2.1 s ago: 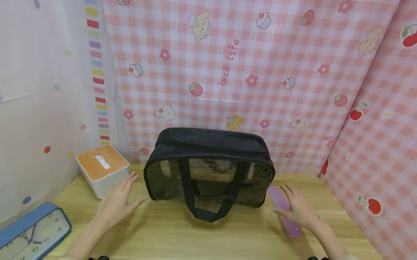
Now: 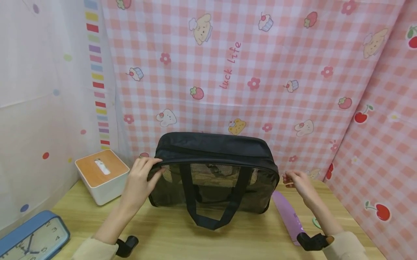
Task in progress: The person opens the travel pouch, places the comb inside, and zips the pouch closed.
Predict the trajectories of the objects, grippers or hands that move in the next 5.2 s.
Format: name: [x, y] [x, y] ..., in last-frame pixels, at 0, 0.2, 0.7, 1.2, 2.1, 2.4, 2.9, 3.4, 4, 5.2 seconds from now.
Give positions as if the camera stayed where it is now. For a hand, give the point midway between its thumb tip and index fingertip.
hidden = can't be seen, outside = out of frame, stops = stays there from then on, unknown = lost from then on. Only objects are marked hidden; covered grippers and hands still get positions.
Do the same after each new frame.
right hand: [279, 172] [280, 170] [280, 165] [278, 159] [270, 151] [267, 149] [262, 148] [256, 146] [247, 144] [225, 144]

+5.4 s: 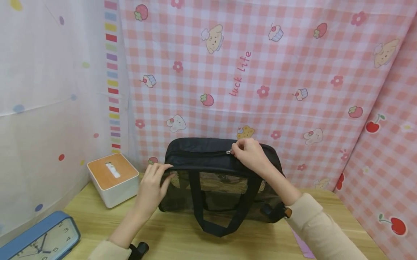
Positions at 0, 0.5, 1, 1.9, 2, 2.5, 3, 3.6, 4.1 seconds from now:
purple plastic comb: [300, 242] [300, 242] [300, 242] [300, 242] [300, 242] [300, 242] [300, 242] [312, 227] [312, 220]
left hand: [175, 170] [175, 170] [175, 169] [174, 170] [174, 170] [178, 169] [224, 160] stops
right hand: [230, 149] [219, 150] [208, 152] [183, 155] [183, 157] [269, 161] [309, 244] [306, 243] [312, 228]

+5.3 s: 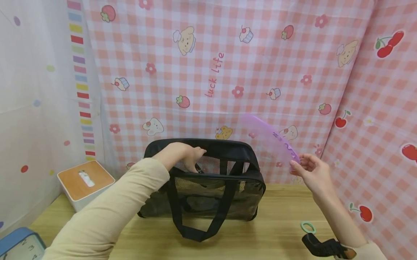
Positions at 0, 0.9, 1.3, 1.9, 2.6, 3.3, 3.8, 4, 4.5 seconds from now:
purple plastic comb: [272, 139] [242, 165] [224, 179] [205, 200] [202, 211] stops
right hand: [287, 158] [262, 153] [238, 163] [229, 176] [215, 165] [173, 162] [161, 164] [162, 160] [173, 158]

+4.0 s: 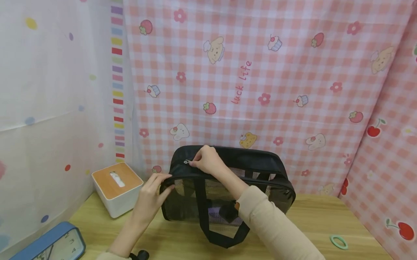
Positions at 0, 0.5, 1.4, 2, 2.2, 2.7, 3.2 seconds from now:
right hand: [191, 163] [202, 162] [230, 164] [240, 162] [247, 160] [264, 161] unknown

